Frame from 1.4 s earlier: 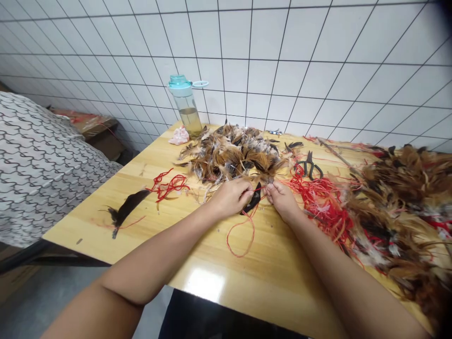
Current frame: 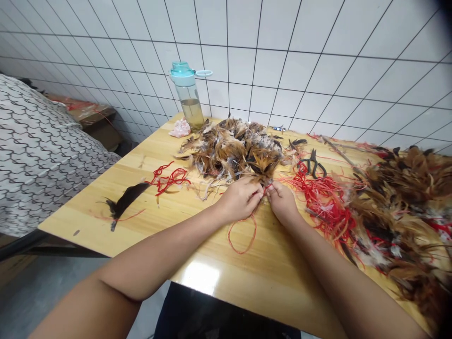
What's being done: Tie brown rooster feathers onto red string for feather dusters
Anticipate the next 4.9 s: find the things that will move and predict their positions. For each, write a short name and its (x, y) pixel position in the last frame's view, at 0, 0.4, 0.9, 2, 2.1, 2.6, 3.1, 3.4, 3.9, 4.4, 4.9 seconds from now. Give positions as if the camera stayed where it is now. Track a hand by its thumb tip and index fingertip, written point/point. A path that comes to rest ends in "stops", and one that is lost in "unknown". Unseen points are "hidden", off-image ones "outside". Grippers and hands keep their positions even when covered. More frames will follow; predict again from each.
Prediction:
brown feather bundle: (266, 170) (262, 182) (256, 180) (260, 171) (262, 173) (262, 182) (247, 185) (262, 168) (260, 166) (257, 166) (257, 168)
looped red string: (242, 234) (242, 234) (242, 234) (242, 234) (242, 234) (242, 234) (236, 228) stops
left hand: (262, 193)/(262, 198) (260, 193)/(258, 200) (249, 186)/(252, 189) (255, 188)/(256, 195) (258, 189)/(258, 196) (259, 195)/(258, 199) (250, 189)/(248, 193) (254, 187)/(254, 191) (261, 191)/(256, 193) (259, 193)/(261, 188) (259, 192)/(262, 189)
right hand: (266, 185)/(267, 195) (265, 194)/(261, 197) (259, 187)/(258, 201) (262, 187)/(267, 198) (262, 185)/(266, 197) (262, 194)/(258, 201) (255, 193)/(259, 209) (265, 182)/(269, 196) (259, 188)/(267, 197) (258, 189)/(265, 198) (258, 184)/(263, 198)

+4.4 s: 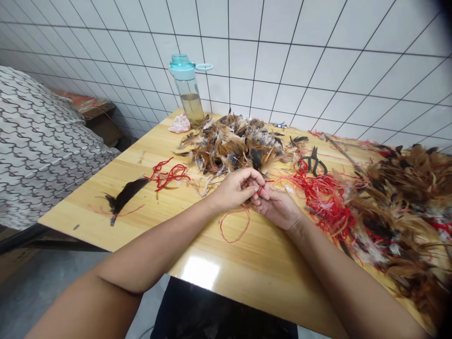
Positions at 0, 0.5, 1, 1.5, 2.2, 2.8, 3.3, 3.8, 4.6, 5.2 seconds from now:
brown feather bundle: (258, 163) (257, 164) (257, 164) (258, 165) (260, 175) (264, 177) stops
left hand: (259, 189)/(261, 185) (259, 189)/(262, 186) (261, 185)/(261, 182) (264, 186)/(261, 184) (256, 185)/(257, 180) (256, 187)/(261, 189) (254, 185)/(258, 188) (256, 185)/(258, 187) (251, 181)/(252, 184) (251, 181)/(252, 184)
right hand: (258, 186)/(265, 195) (259, 180)/(263, 195) (261, 176)/(262, 195) (260, 178)/(259, 193) (260, 181)/(264, 186) (259, 188)/(255, 189) (256, 189)/(255, 189) (261, 187)/(260, 190) (265, 185)/(264, 186) (262, 188)/(259, 195)

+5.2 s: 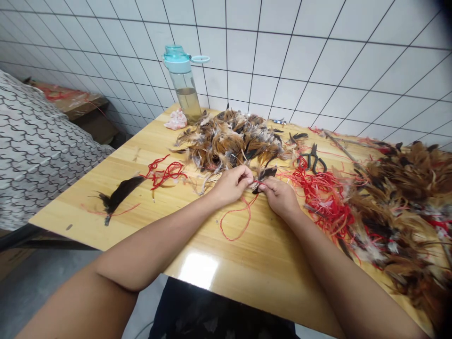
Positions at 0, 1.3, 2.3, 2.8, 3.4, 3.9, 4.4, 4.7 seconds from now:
brown feather bundle: (263, 177) (263, 175) (259, 171) (262, 163) (450, 192) (429, 242) (412, 254) (370, 238)
left hand: (250, 179)/(250, 182) (254, 183)/(250, 184) (259, 186)/(248, 179) (253, 180)/(250, 176) (247, 178)/(246, 175) (243, 178)/(243, 176) (241, 176)/(243, 174) (238, 175)/(242, 175)
right hand: (260, 186)/(258, 193) (259, 194)/(257, 195) (254, 187)/(254, 189) (257, 184)/(260, 189) (426, 225)/(417, 231) (419, 269)/(418, 276) (429, 279)/(423, 276) (372, 251)/(369, 249)

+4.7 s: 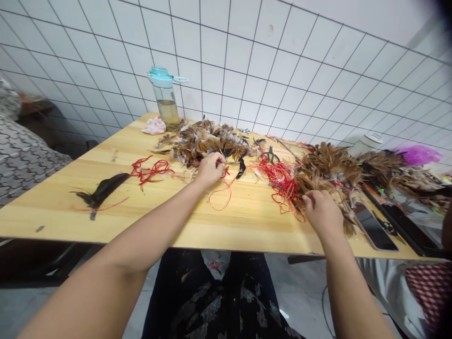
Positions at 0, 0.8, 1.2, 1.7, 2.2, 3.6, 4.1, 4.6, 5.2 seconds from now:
glossy green-black feathers: (241, 169) (241, 169) (241, 169) (241, 169) (259, 159) (236, 114) (244, 149) (249, 154) (259, 152)
left hand: (221, 165)/(224, 164) (228, 170)/(231, 171) (227, 166)/(231, 166) (241, 158)/(243, 160) (252, 151)/(251, 154) (233, 126)/(227, 125) (252, 153)/(243, 155) (256, 158)/(249, 161) (227, 150)/(226, 152)
right hand: (307, 197)/(306, 198) (263, 180)/(262, 182) (252, 173)/(248, 173) (254, 172)/(251, 178) (253, 171)/(251, 180) (250, 174)/(250, 180) (249, 173)/(247, 173) (249, 173)/(249, 178) (257, 165)/(257, 173)

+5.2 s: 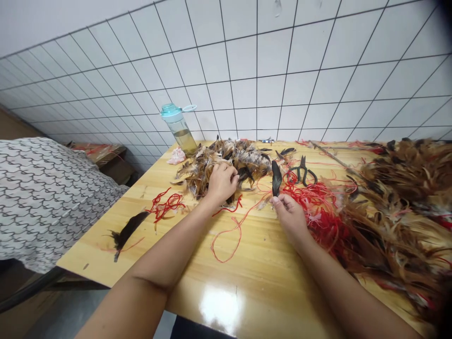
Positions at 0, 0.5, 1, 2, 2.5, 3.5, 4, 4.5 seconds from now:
glossy green-black feathers: (276, 178) (276, 178) (274, 178) (275, 177) (259, 180) (280, 173) (272, 177) (264, 180)
small dark feather: (243, 174) (242, 180) (258, 194) (258, 194) hidden hidden hidden hidden
left hand: (237, 176)/(236, 178) (242, 180)/(231, 184) (249, 188)/(249, 186) (254, 186)/(248, 186) (267, 196)/(261, 195) (259, 195)/(260, 197) (259, 201)/(260, 200) (262, 202)/(260, 201)

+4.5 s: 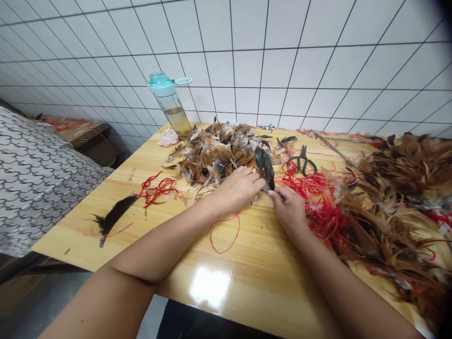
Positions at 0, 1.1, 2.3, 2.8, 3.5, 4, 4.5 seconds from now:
glossy green-black feathers: (265, 168) (293, 164) (280, 166) (278, 167) (275, 167) (274, 167) (271, 168)
tuft of long black feathers: hidden hidden hidden hidden (219, 115) (193, 114) (132, 133)
left hand: (262, 191)/(259, 189) (215, 167)/(217, 168) (199, 161)/(207, 160) (207, 165)/(201, 166) (207, 149)/(212, 148) (189, 152)/(188, 150) (145, 163)/(141, 166)
right hand: (270, 191)/(269, 197) (280, 182)/(281, 190) (273, 187)/(276, 197) (271, 187)/(276, 198) (269, 188)/(273, 198) (270, 188)/(274, 198) (269, 192)/(272, 199)

